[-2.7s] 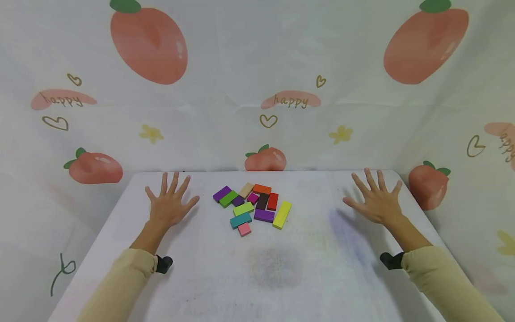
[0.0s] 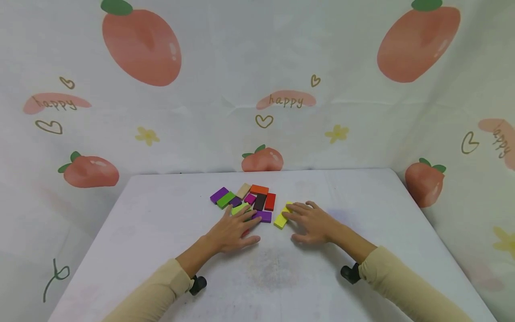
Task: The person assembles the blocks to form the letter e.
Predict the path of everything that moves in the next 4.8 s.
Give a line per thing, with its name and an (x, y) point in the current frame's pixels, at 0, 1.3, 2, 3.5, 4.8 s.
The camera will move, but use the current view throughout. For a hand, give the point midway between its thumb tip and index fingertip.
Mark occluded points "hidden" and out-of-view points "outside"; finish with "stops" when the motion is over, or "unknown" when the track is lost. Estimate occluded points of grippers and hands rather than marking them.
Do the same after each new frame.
long yellow block: (283, 216) (308, 219) (304, 223) (306, 227) (307, 228)
purple block: (262, 216) (273, 221) (282, 224) hidden (284, 229)
left hand: (258, 231) (270, 238) (280, 243) unknown
right hand: (285, 228) (315, 237) (311, 240) (315, 240) (316, 242)

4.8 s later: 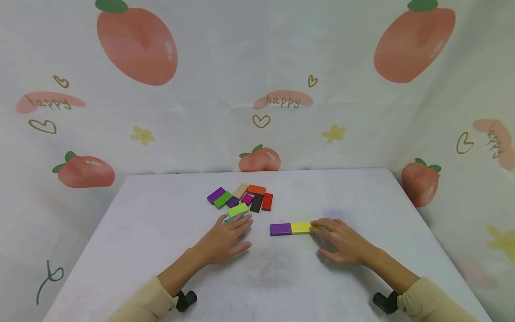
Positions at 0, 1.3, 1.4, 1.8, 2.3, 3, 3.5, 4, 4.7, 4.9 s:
small pink block: hidden (250, 229) (253, 229) (261, 229) (266, 229) stops
left hand: (250, 235) (244, 245) (247, 244) (255, 243) (260, 242) (259, 243) (261, 243) (268, 231) (267, 210) (266, 211)

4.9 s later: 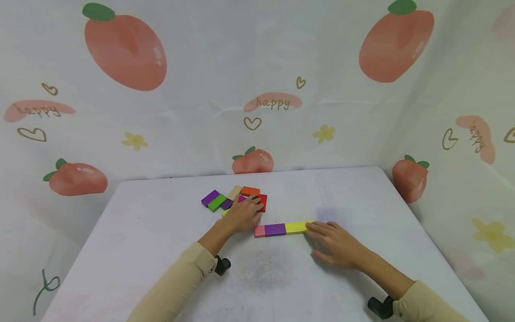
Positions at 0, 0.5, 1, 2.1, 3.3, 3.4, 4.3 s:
red block: (263, 203) (272, 204) (286, 206) (293, 207) (304, 208) (305, 208) (310, 211)
left hand: (260, 212) (271, 212) (281, 215) (292, 214) (304, 218) (304, 218) (309, 220)

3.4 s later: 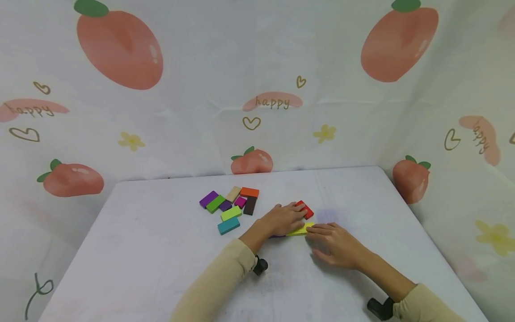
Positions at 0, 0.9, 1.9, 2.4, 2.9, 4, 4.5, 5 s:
dark brown block: (249, 206) (249, 206) (249, 206) (249, 206) (249, 206) (252, 207) (260, 207) (269, 208)
left hand: (304, 219) (309, 222) (309, 222) (299, 215) (255, 201) (246, 211) (255, 212) (262, 213)

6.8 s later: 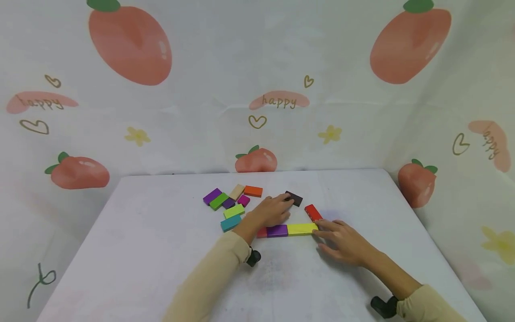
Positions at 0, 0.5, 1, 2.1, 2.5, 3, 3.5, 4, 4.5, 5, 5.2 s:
orange block: (253, 191) (253, 191) (253, 191) (253, 191) (253, 191) (253, 192) (259, 192) (268, 195) (274, 196) (278, 196) (279, 197)

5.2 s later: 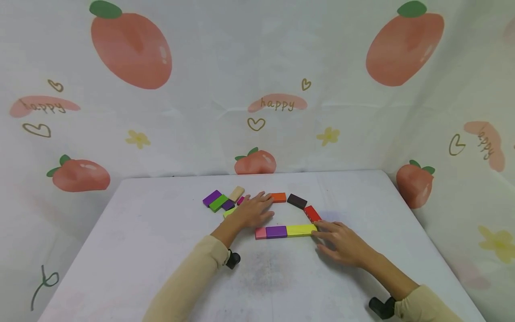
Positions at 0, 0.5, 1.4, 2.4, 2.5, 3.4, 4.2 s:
teal block: hidden hidden hidden (232, 224) (232, 223) (242, 222) (248, 219)

